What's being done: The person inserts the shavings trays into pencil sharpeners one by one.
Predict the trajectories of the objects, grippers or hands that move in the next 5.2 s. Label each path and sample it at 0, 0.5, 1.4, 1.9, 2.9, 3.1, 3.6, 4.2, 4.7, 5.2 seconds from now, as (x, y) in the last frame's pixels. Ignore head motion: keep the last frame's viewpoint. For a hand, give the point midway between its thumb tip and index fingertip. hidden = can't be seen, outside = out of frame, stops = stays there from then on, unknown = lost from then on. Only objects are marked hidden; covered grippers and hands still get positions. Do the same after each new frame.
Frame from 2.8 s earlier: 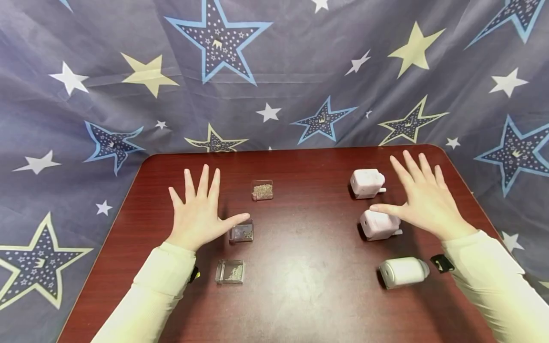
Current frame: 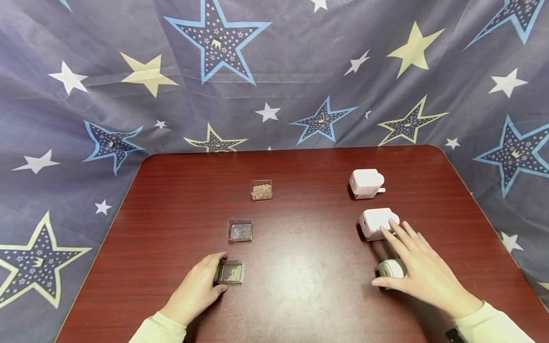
clear grey-green shavings tray: (230, 272) (230, 271) (249, 266) (271, 260) (300, 265) (305, 267) (320, 270) (331, 273) (336, 274) (345, 274)
left hand: (221, 268) (220, 269) (237, 264) (258, 259) (287, 263) (291, 265) (305, 270) (317, 275) (321, 277) (329, 278)
right hand: (369, 253) (370, 257) (375, 264) (377, 265) (386, 276) stops

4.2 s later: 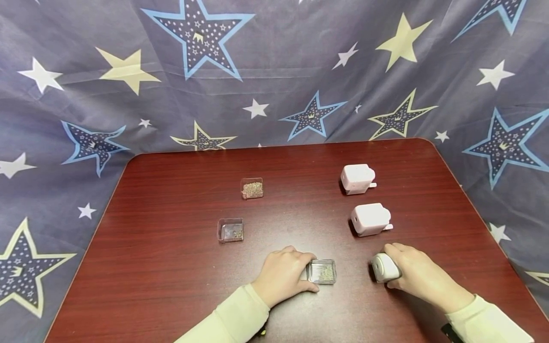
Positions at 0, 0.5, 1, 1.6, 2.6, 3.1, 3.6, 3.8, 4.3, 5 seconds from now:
clear grey-green shavings tray: (322, 272) (327, 273) (336, 273) (347, 272) (361, 269) (364, 270) (367, 271) stops
left hand: (309, 273) (313, 275) (320, 276) (329, 276) (342, 274) (346, 275) (348, 277) (350, 277) (353, 273) (354, 274)

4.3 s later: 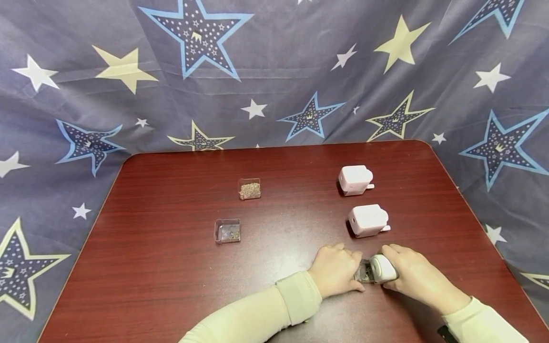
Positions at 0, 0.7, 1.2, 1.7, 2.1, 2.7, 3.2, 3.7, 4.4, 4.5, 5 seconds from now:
left hand: (351, 275) (351, 275) (352, 275) (359, 275) (363, 273) (362, 272) (356, 264) (346, 245) (295, 227) (287, 226) (260, 224)
right hand: (375, 272) (375, 271) (374, 272) (375, 272) (373, 270) (370, 269) (359, 261) (351, 237) (353, 219) (353, 218) (352, 213)

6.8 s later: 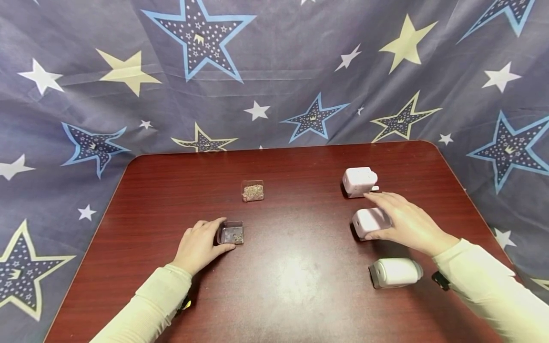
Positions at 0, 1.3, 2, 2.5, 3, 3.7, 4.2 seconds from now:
clear purple-tinted shavings tray: (231, 233) (231, 234) (233, 236) (241, 238) (248, 237) (253, 238) (258, 236)
left hand: (224, 230) (223, 230) (222, 234) (230, 236) (236, 236) (242, 236) (246, 234)
right hand: (357, 215) (358, 228) stops

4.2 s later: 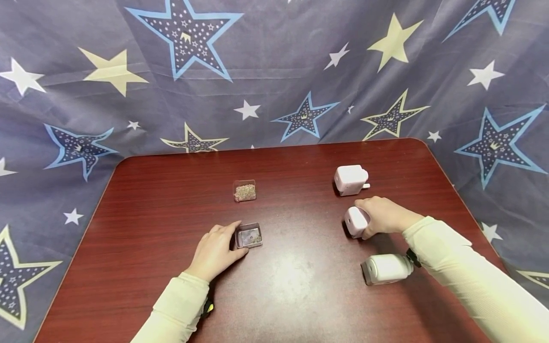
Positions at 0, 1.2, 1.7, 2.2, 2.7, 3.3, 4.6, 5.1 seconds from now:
clear purple-tinted shavings tray: (249, 236) (267, 234) (279, 233) (291, 230) (301, 228) (311, 229) (329, 229) (336, 229)
left hand: (238, 234) (257, 231) (268, 230) (279, 226) (289, 225) (300, 227) (317, 230) (321, 230)

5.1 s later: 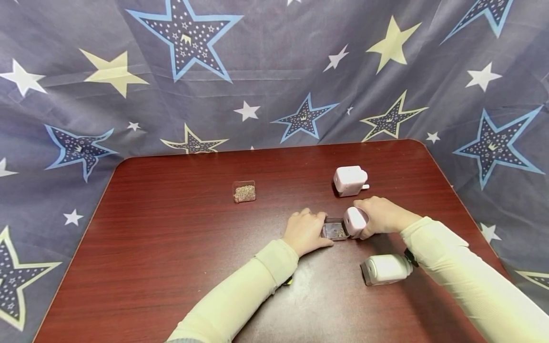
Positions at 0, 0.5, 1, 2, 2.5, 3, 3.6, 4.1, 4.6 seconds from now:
left hand: (320, 231) (325, 232) (329, 228) (332, 228) (334, 229) (339, 227) (340, 229) (337, 224) (329, 214)
right hand: (349, 225) (349, 225) (349, 225) (349, 227) (349, 227) (350, 227) (349, 227) (345, 226) (334, 218)

